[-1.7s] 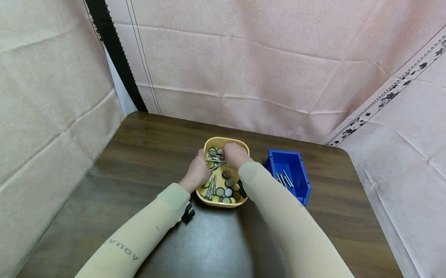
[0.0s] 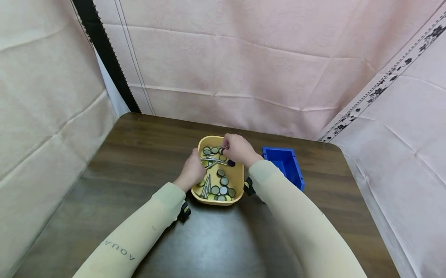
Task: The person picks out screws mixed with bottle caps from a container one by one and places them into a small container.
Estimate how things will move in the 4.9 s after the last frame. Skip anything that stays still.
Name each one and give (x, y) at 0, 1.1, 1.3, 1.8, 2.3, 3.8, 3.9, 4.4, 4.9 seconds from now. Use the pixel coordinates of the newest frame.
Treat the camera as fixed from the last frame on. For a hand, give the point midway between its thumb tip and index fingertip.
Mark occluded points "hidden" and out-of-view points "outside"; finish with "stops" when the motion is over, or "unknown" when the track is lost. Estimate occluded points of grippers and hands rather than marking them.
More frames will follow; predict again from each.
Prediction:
silver screw: (222, 148) (258, 145) (268, 146) (277, 158) (277, 166) (273, 174) hidden hidden hidden
right hand: (223, 149) (258, 147) (267, 150) (277, 161) (277, 168) (274, 165) (270, 162) (227, 166) (213, 172)

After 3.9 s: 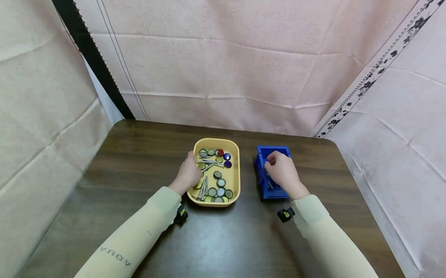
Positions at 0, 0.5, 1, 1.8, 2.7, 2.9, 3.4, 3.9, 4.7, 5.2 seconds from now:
silver screw: (206, 187) (206, 187) (206, 187) hidden hidden hidden hidden (226, 172) (270, 165) (274, 173)
right hand: (265, 161) (222, 167) (209, 174) (208, 177) (208, 177) (207, 176) (213, 169) (222, 162) (267, 154) (274, 166)

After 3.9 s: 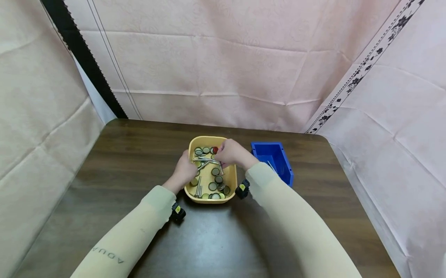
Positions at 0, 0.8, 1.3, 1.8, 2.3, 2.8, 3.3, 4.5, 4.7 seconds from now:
silver screw: (222, 168) (264, 160) (268, 168) (267, 170) (266, 171) (266, 171) (266, 171) hidden hidden
right hand: (217, 159) (261, 150) (268, 161) (266, 164) (266, 165) (267, 166) (265, 164) (208, 177) (203, 184)

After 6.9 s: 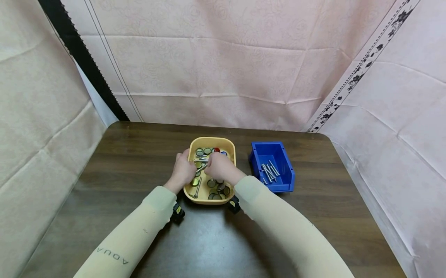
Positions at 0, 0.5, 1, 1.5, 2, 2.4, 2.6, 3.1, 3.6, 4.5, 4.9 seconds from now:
silver screw: hidden (217, 173) (225, 168) (230, 166) (245, 163) (259, 162) (263, 163) (268, 168) (269, 169) hidden hidden
right hand: (207, 171) (213, 167) (219, 164) (227, 161) (243, 156) (258, 154) (262, 155) (266, 158) (267, 162) (265, 158) (255, 151)

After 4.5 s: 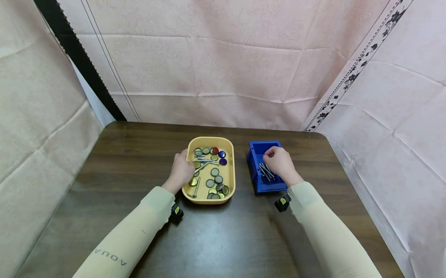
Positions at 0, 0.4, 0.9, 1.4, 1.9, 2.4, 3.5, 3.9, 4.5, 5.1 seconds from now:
silver screw: (197, 187) (197, 187) (197, 187) (197, 187) (197, 187) hidden hidden hidden hidden (216, 178)
right hand: (264, 157) (254, 149) (216, 164) (200, 179) (200, 181) (201, 178) (203, 178) (202, 177) (203, 179) (211, 171)

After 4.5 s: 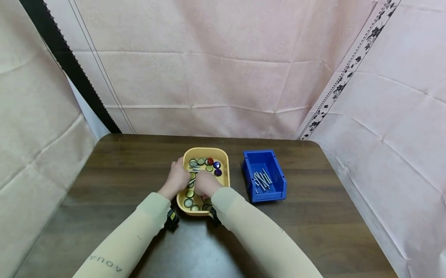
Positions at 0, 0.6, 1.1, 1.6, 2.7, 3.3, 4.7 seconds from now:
silver screw: hidden (210, 189) (220, 181) (231, 176) (261, 175) (262, 179) hidden
right hand: (198, 190) (206, 182) (216, 174) (228, 170) (260, 172) (260, 176) (206, 159)

